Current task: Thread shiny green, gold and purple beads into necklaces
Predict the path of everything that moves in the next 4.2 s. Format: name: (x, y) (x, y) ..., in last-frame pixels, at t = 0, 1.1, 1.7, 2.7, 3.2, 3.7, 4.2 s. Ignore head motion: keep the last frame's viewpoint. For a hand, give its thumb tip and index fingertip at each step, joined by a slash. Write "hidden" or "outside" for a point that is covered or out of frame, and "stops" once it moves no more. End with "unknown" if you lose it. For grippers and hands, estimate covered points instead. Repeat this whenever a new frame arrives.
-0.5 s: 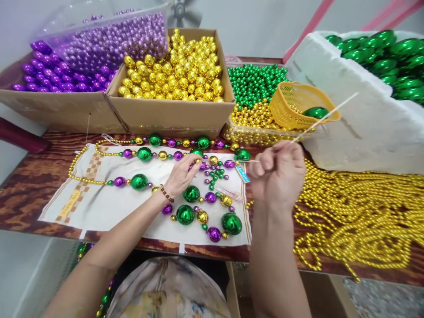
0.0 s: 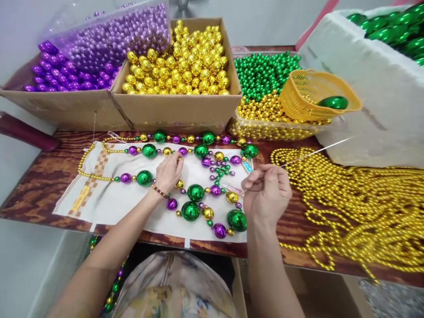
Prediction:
long thin beading needle: (319, 150) hidden hidden (200, 155) (189, 168) (184, 176) (181, 174)
large shiny green bead: (333, 103) (333, 103) hidden (173, 161) (166, 150) (164, 144) (163, 143)
left hand: (183, 160)/(184, 159) (295, 106)/(287, 109) (372, 96)/(348, 94) (166, 156)/(166, 149) (162, 147)/(164, 139) (153, 134)/(162, 133) (153, 135)/(159, 135)
right hand: (270, 164)/(261, 170) (212, 188)/(202, 185) unknown

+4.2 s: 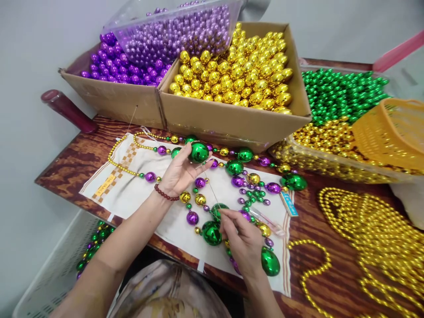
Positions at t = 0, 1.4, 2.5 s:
long thin beading needle: (212, 191) (226, 184) (239, 178)
large shiny green bead: (199, 152) (236, 208) (246, 204)
left hand: (193, 142)/(198, 143) (249, 170)/(250, 167) (248, 159)/(250, 157)
right hand: (223, 215)/(218, 213) (242, 218)/(234, 224) (251, 223)/(243, 227)

